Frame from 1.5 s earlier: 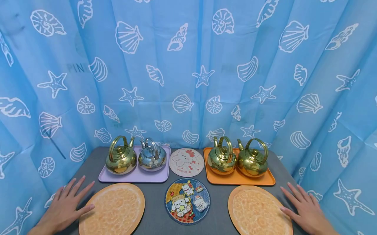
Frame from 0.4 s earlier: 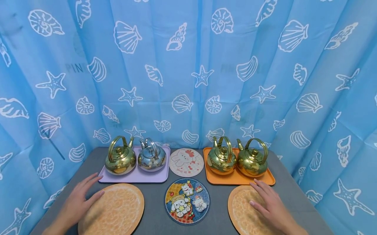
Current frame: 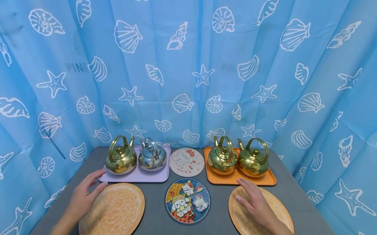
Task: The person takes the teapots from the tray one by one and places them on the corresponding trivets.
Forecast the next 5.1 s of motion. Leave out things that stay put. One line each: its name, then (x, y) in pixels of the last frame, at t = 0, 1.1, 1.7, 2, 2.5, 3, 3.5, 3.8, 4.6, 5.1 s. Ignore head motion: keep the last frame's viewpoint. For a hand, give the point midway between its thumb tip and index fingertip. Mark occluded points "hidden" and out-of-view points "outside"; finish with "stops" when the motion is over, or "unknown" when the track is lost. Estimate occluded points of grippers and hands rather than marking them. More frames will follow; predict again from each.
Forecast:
left hand: (110, 176) (114, 161) (113, 150) (115, 146) (117, 143) (118, 143) (117, 143) (116, 143) (115, 145) (114, 145)
right hand: (240, 187) (198, 178) (181, 173) (175, 172) (169, 172) stops

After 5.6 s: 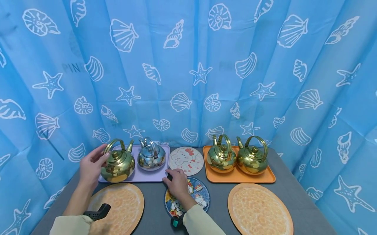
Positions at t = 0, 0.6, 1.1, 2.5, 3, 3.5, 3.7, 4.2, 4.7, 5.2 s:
large gold teapot: (118, 165) (116, 170) (113, 176) (110, 187) (108, 193) (106, 197) (106, 198) (107, 201) stops
left hand: (111, 149) (108, 154) (105, 160) (98, 171) (97, 177) (93, 182) (93, 184) (95, 187) (95, 188) (92, 191)

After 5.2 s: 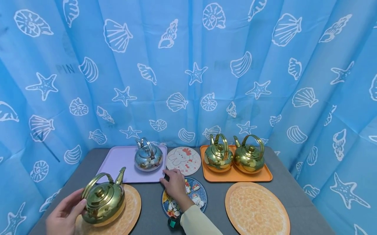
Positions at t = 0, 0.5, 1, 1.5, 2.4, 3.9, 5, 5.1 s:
left hand: (87, 193) (83, 197) (74, 199) (77, 198) (121, 174) (148, 151) (152, 143) (153, 142)

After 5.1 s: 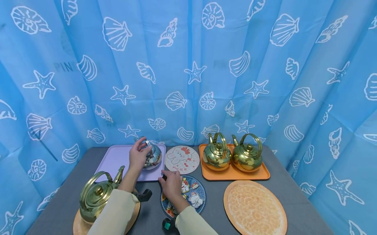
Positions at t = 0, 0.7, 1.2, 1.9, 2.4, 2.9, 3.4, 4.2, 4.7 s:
silver teapot: (148, 156) (149, 156) (149, 156) (150, 156) (150, 157) (151, 157) (152, 156) (155, 155) (160, 154)
left hand: (152, 141) (153, 141) (153, 141) (152, 141) (153, 142) (154, 142) (155, 142) (159, 140) (164, 140)

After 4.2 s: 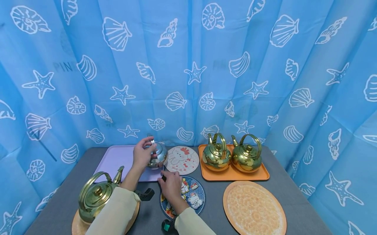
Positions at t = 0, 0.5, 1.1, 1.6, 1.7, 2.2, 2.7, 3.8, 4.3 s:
silver teapot: (155, 155) (160, 155) (167, 155) (171, 155) (173, 155) (177, 156) stops
left hand: (158, 140) (163, 140) (170, 141) (176, 142) (177, 142) (181, 143) stops

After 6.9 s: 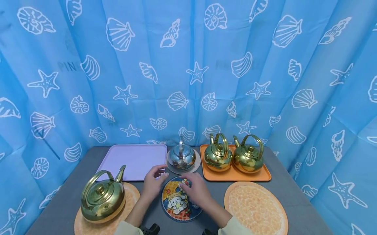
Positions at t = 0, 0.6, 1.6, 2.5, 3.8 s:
left hand: (170, 169) (180, 175) (202, 175) (207, 172) (210, 172)
right hand: (183, 181) (202, 183) (221, 173) (228, 152) (227, 142)

